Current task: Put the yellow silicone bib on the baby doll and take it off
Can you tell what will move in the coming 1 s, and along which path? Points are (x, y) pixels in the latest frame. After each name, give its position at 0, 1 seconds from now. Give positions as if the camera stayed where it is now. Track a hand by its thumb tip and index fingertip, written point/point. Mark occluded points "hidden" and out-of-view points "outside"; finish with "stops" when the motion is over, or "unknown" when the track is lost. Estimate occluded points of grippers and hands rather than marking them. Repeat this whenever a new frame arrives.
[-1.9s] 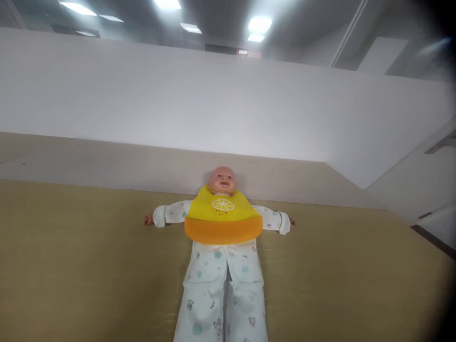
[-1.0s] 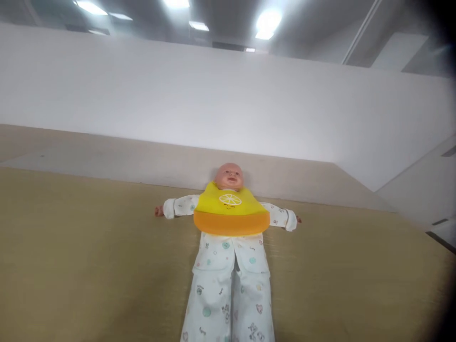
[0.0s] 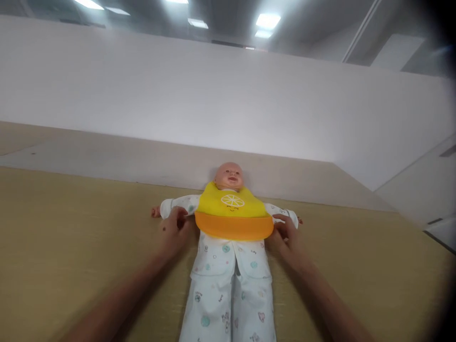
left hand: (188, 221)/(191, 215) (192, 190)/(192, 204)

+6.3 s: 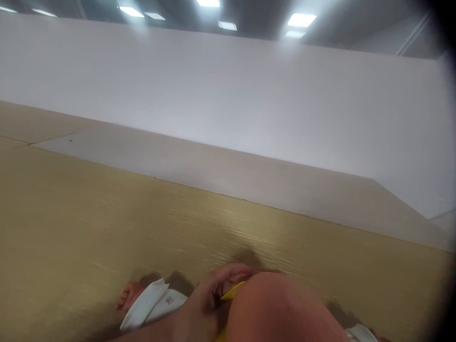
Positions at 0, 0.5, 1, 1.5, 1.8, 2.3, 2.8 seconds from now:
yellow silicone bib with orange pocket: (231, 293) (224, 317) outside (248, 339) (247, 333) (246, 329) (246, 327)
baby doll in white pajamas: (274, 314) (268, 314) (263, 315) (259, 298) (257, 293) (253, 289) (250, 288)

